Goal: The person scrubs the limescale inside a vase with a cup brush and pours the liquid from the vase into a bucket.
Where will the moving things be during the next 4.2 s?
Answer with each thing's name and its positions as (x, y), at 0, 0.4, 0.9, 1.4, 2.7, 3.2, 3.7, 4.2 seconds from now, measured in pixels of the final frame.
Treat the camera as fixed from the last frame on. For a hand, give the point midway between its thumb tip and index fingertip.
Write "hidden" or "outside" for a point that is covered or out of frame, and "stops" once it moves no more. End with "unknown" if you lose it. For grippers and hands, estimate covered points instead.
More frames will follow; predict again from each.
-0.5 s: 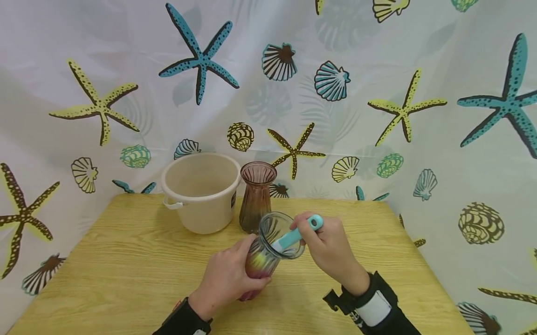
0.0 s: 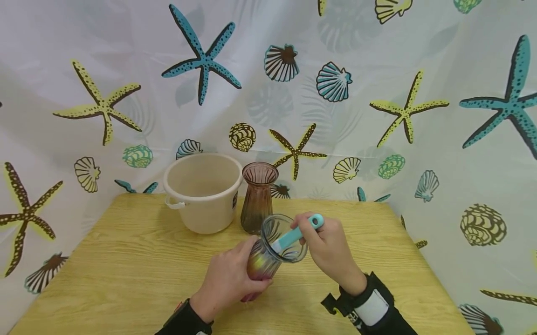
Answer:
yellow sponge cup brush with teal handle: (278, 246) (296, 236) (278, 247) (278, 247) (275, 250) (284, 243) (277, 250) (276, 250)
right hand: (297, 220) (322, 208) (298, 220) (299, 219) (288, 226) (303, 218) (289, 228) (288, 227)

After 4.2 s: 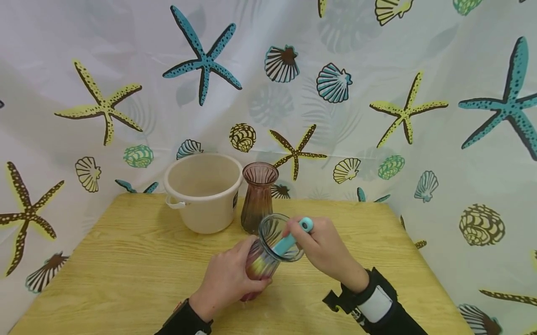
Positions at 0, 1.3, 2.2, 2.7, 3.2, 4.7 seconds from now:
right hand: (289, 226) (292, 220) (301, 220) (298, 223) (284, 229) (287, 227)

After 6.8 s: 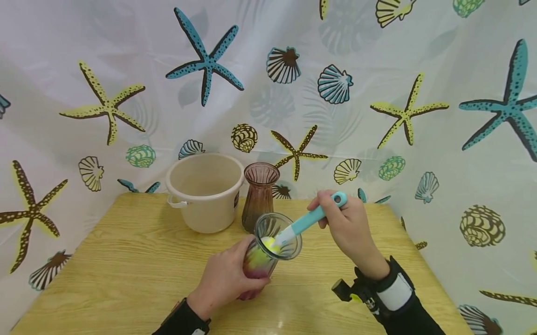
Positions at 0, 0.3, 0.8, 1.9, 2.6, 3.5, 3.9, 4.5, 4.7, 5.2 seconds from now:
yellow sponge cup brush with teal handle: (293, 230) (288, 234) (270, 253) (268, 256) (264, 250) (266, 251) (264, 249) (266, 253) (266, 251) (274, 245)
right hand: (315, 201) (307, 204) (282, 232) (281, 234) (275, 229) (280, 233) (277, 226) (283, 233) (282, 230) (291, 225)

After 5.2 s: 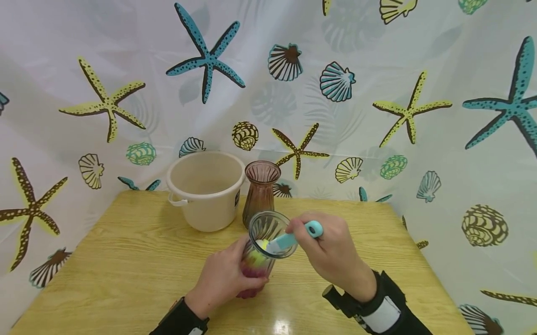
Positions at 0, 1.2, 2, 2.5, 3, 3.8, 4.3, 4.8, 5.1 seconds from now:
yellow sponge cup brush with teal handle: (276, 245) (276, 242) (279, 235) (266, 253) (282, 229) (336, 195) (339, 217) (328, 256) (322, 273)
right hand: (293, 225) (290, 211) (297, 204) (275, 224) (298, 199) (375, 159) (359, 204) (329, 269) (320, 301)

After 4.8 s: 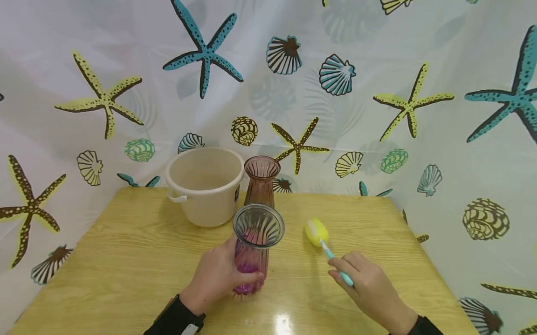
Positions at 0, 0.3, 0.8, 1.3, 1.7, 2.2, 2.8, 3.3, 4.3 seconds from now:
blue and purple glass vase: (252, 253) (252, 253) (251, 255) (251, 254) (247, 243) (238, 210) (228, 183) (235, 176) (239, 170)
yellow sponge cup brush with teal handle: (327, 251) (322, 269) (318, 277) stops
left hand: (256, 247) (256, 248) (255, 249) (256, 246) (253, 234) (246, 200) (235, 175) (235, 165) (247, 160)
right hand: (328, 265) (320, 296) (315, 316) (295, 277) (266, 250) (259, 218) (246, 188) (240, 171) (261, 172)

